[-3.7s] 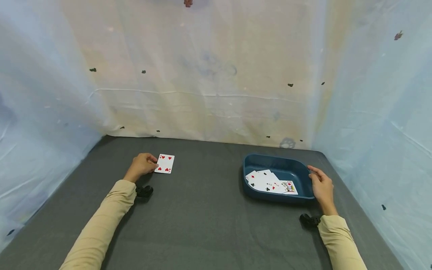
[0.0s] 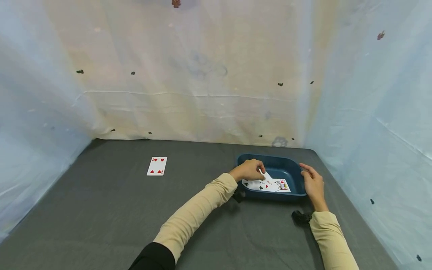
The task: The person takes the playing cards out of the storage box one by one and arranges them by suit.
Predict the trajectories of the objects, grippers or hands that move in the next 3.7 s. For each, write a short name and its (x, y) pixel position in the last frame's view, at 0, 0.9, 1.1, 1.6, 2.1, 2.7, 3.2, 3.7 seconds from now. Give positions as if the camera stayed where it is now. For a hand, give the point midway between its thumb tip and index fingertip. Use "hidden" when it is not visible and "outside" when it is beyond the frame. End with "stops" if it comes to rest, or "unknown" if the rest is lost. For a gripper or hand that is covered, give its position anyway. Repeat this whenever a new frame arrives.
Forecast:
two of clubs playing card: (261, 181) (263, 181) (265, 181) (264, 181) (264, 180) (264, 179) (265, 177) (265, 167)
left hand: (262, 177) (260, 183) (259, 183) (258, 184) (258, 182) (257, 178) (257, 171) (257, 164)

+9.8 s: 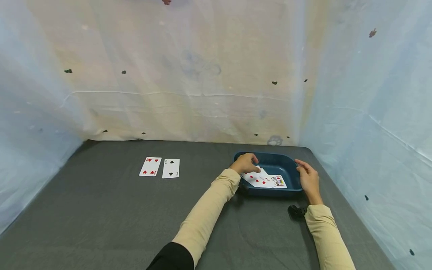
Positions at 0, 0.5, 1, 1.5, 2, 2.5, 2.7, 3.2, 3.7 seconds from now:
three of diamonds playing card: (252, 178) (254, 178) (258, 178) (261, 178) (263, 178) (265, 175) (265, 171) (261, 159) (252, 152)
left hand: (257, 167) (254, 172) (252, 179) (254, 177) (252, 174) (254, 171) (256, 168) (250, 160) (241, 157)

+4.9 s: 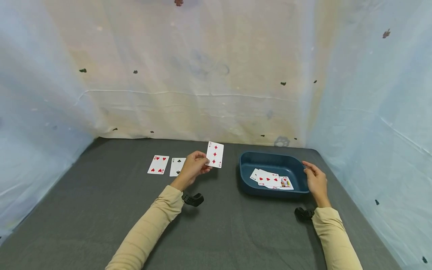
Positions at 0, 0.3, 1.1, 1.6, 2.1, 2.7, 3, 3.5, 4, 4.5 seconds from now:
three of diamonds playing card: (215, 154) (208, 158) (200, 167) stops
left hand: (205, 160) (198, 163) (190, 172) (190, 173) (198, 168) (219, 160) (230, 159) (248, 163) (259, 164) (265, 169)

